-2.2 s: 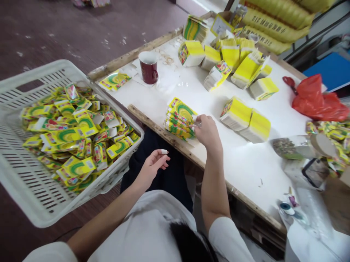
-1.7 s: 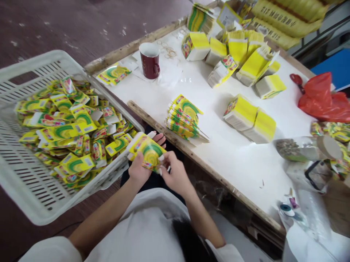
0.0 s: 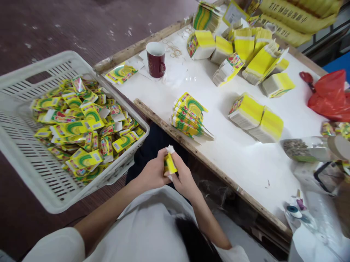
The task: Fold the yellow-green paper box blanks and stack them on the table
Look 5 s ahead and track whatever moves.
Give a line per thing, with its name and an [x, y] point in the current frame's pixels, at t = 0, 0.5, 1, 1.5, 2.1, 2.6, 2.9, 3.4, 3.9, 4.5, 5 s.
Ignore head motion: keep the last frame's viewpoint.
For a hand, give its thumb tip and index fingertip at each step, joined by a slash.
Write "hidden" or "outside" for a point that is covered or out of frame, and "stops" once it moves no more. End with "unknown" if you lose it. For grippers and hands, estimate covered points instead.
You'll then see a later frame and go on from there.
yellow-green paper box blank: [170, 162] [167, 163] [128, 141] hidden hidden hidden hidden hidden hidden hidden hidden
yellow-green paper box blank: hidden hidden [191, 104] [190, 105] [142, 142] [159, 147] [164, 157] [173, 155] [173, 155] [167, 159] [168, 158]
left hand: [171, 175]/[173, 156] [167, 173]/[170, 157] [139, 147]/[140, 137] [152, 142]/[152, 139] [144, 140]/[156, 146] [154, 148]/[159, 146] [161, 170]/[167, 148] [172, 169]/[168, 146] [175, 167]/[169, 146] [171, 171]/[175, 159] [167, 169]/[168, 152]
right hand: [168, 168]/[165, 151] [171, 171]/[164, 160] [185, 142]/[190, 128] [197, 119]/[200, 117] [152, 169]/[161, 159] [175, 157]/[171, 158] [179, 160]/[168, 162] [179, 155]/[175, 144] [181, 158]/[178, 150] [170, 166]/[164, 149] [177, 163]/[169, 161]

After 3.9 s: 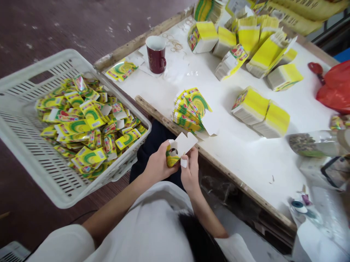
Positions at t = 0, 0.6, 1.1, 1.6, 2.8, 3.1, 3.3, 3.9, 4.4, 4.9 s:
yellow-green paper box blank: [177, 151] [170, 155] [172, 155] [174, 154] [85, 120] stops
yellow-green paper box blank: hidden hidden hidden [198, 101] [193, 102] [194, 103] [193, 104] [200, 97] [157, 140] [162, 143]
left hand: [179, 164]/[172, 142] [175, 167]/[178, 155] [170, 165]/[171, 149] [172, 165]/[173, 148] [144, 134]/[140, 133] [149, 138]/[147, 137] [156, 140]/[154, 137] [169, 143]/[169, 135] [161, 136]/[167, 134] [162, 143]/[159, 140]
right hand: [185, 154]/[182, 146] [174, 162]/[167, 145] [180, 160]/[173, 157] [177, 162]/[175, 154] [195, 117]/[201, 113] [195, 118]/[203, 115] [197, 120]/[205, 116] [202, 124]/[208, 113] [168, 164]/[169, 154] [169, 156]/[171, 153]

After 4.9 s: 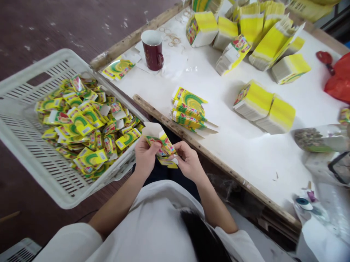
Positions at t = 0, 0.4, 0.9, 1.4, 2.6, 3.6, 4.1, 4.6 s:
yellow-green paper box blank: [160, 143] [165, 159] [180, 157] [174, 151] [107, 133] [104, 136] stops
yellow-green paper box blank: [190, 100] [190, 100] [190, 100] [190, 100] [190, 101] [148, 138] [149, 143] [158, 142]
left hand: [160, 143]/[157, 140] [157, 165]/[159, 133] [179, 169]/[178, 151] [170, 159]/[170, 142] [124, 135]/[98, 123] [149, 137]/[161, 124] [145, 139]/[163, 136] [155, 138]/[156, 140]
right hand: [168, 156]/[170, 152] [183, 159]/[175, 164] [178, 153]/[176, 138] [180, 155]/[172, 140] [196, 112]/[194, 108] [168, 151]/[170, 144] [157, 162]/[168, 152] [172, 151]/[171, 151]

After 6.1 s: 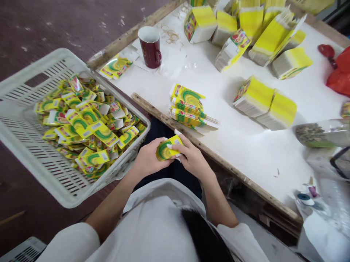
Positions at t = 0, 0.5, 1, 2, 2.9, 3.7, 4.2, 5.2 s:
yellow-green paper box blank: [170, 148] [152, 140] [124, 121] stops
yellow-green paper box blank: [188, 97] [188, 97] [187, 97] [153, 137] [171, 148] [166, 147] [165, 149] [99, 143]
left hand: [171, 159]/[167, 142] [158, 148]/[148, 132] [132, 134]/[116, 125] unknown
right hand: [177, 153]/[169, 148] [177, 145]/[185, 123] [195, 109]/[194, 106] [156, 157]/[161, 142] [176, 147]/[184, 124] [172, 152]/[163, 141] [168, 157]/[165, 145] [195, 108]/[197, 98]

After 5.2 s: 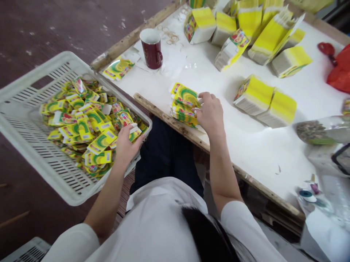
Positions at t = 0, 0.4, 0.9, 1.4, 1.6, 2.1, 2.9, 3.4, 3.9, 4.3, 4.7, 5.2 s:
yellow-green paper box blank: [186, 95] [153, 124] [156, 134] [163, 153] [170, 141] [173, 145] [169, 146] [111, 128] [99, 135] stops
yellow-green paper box blank: hidden [189, 94] [189, 94] [189, 94] [189, 94] [189, 94] [189, 94] [189, 94] [189, 93] [191, 90] [146, 135] [153, 140]
left hand: [144, 135]/[136, 126] [155, 147]/[156, 123] [147, 139]/[158, 134] [159, 155]/[160, 131] [173, 157]/[169, 139] [174, 157]/[169, 142] [170, 157]/[168, 134] [124, 133]/[105, 124] [135, 133]/[121, 123] [164, 137]/[156, 124] [138, 131]/[157, 130] [154, 137]/[153, 138]
right hand: [196, 107]/[198, 97] [174, 137]/[175, 120] [160, 151]/[164, 138] [177, 150]/[166, 153] [171, 148]/[174, 129] [171, 150]/[164, 132] [173, 153]/[164, 141] [199, 109]/[202, 100] [197, 108]/[201, 102] [198, 109]/[202, 103] [165, 156]/[167, 153] [168, 151]/[167, 146]

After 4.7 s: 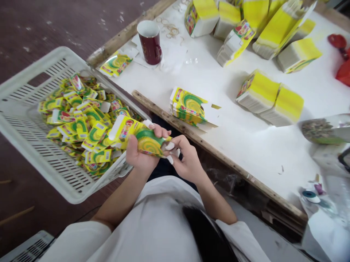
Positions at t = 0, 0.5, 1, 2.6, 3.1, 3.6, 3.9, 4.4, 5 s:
yellow-green paper box blank: [141, 136] [150, 141] [166, 150] [130, 135] [91, 115] stops
yellow-green paper box blank: hidden hidden [189, 103] [189, 103] [189, 101] [137, 142] [152, 145] [163, 137] [174, 150]
left hand: [134, 132]/[154, 130] [152, 136]/[151, 137] [173, 166]/[169, 146] [143, 145]/[132, 131] [145, 138]/[132, 127] [118, 139]/[147, 137] [157, 151]/[153, 137] [148, 138]/[146, 128] [173, 162]/[169, 146]
right hand: [163, 157]/[165, 153] [167, 151]/[166, 146] [170, 154]/[166, 146] [178, 146]/[182, 128] [199, 116]/[203, 106] [151, 166]/[159, 146] [164, 153]/[166, 142] [180, 144]/[175, 141] [184, 143]/[191, 125]

